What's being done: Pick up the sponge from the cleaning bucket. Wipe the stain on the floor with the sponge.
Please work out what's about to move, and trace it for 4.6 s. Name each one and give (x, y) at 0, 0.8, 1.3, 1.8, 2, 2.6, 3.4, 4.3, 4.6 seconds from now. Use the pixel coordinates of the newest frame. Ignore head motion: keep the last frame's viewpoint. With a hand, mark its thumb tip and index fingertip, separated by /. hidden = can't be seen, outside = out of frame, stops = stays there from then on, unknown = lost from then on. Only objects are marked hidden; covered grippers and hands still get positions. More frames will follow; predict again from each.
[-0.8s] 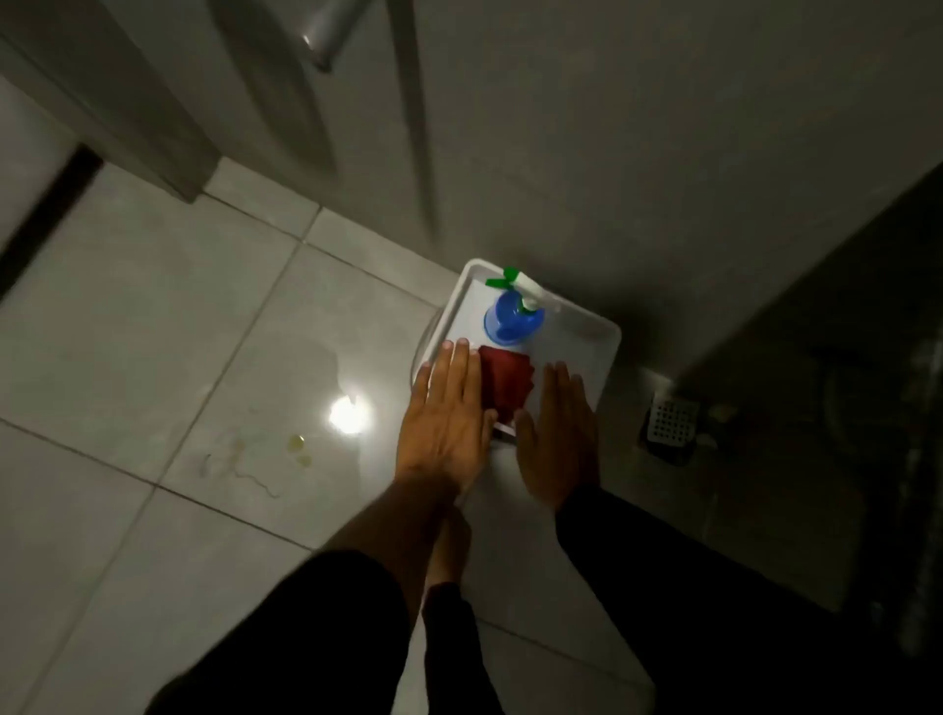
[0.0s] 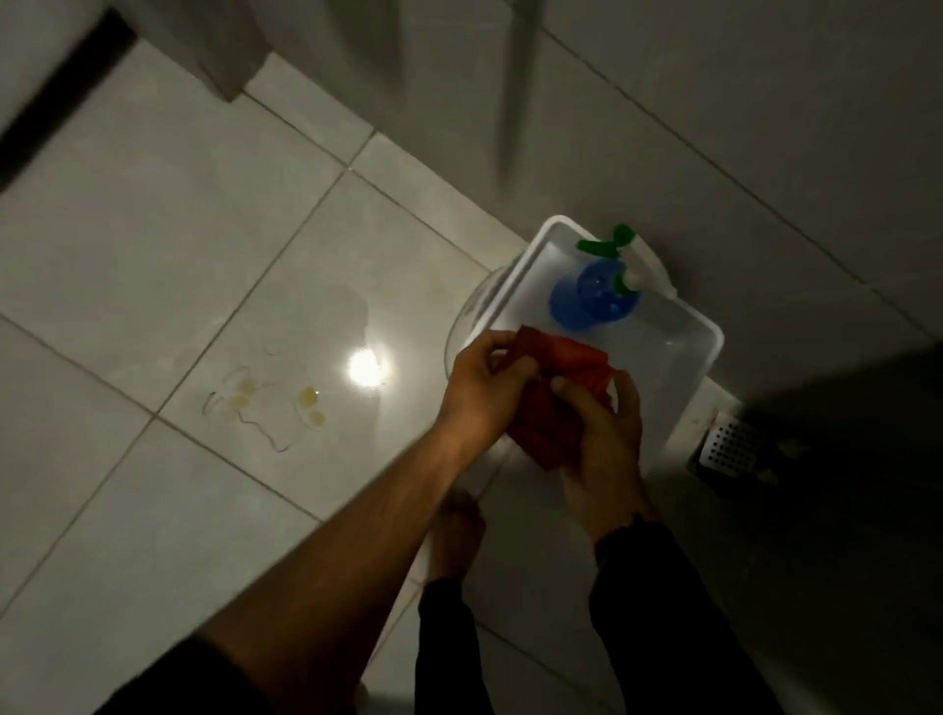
red cleaning cloth (sponge): (556, 391) (189, 358) (191, 457) (275, 499) (272, 450) (313, 351) (233, 381) (273, 395) (308, 353)
left hand: (527, 366)/(533, 346) (191, 477)/(155, 464) (192, 486)/(157, 467) stops
right hand: (549, 389)/(588, 364) (197, 367)/(187, 334) (207, 462)/(188, 436) (277, 502)/(258, 481) (281, 453)/(263, 419) (313, 357)/(314, 318) (241, 390)/(220, 355) (280, 414)/(284, 379) (308, 364)/(317, 329)

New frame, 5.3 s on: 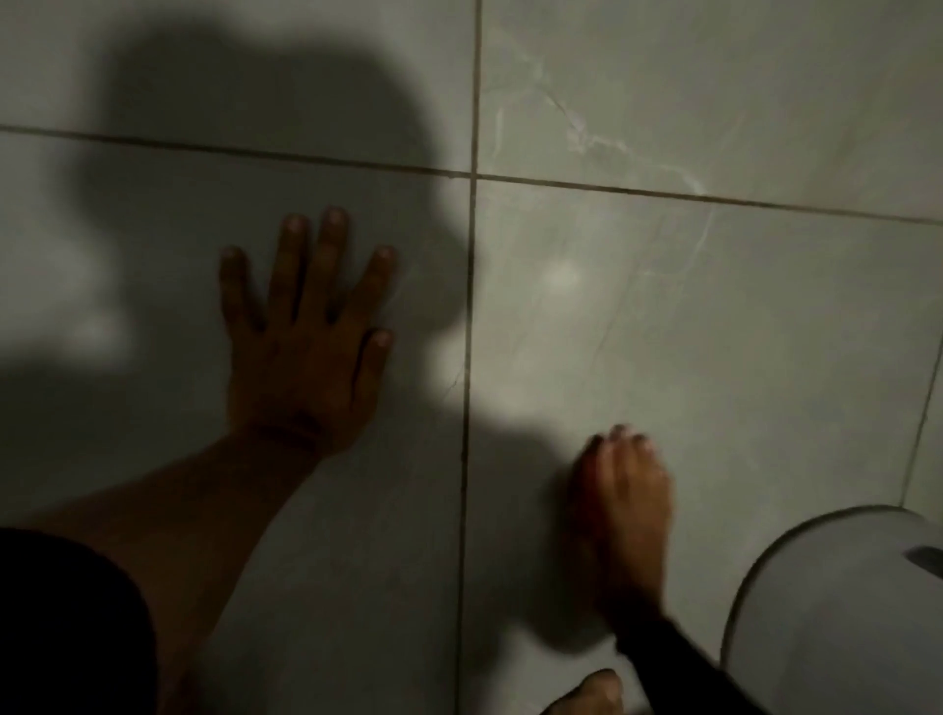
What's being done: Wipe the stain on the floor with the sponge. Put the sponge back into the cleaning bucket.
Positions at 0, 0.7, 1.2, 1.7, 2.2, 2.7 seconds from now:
red cleaning cloth (sponge): (589, 486) (644, 463) (513, 343) outside outside outside
left hand: (373, 327)/(366, 244) (371, 330)/(367, 245) (375, 333)/(368, 250) outside outside outside
right hand: (599, 465)/(606, 430) (632, 467)/(667, 424) (503, 368)/(522, 307) outside outside outside

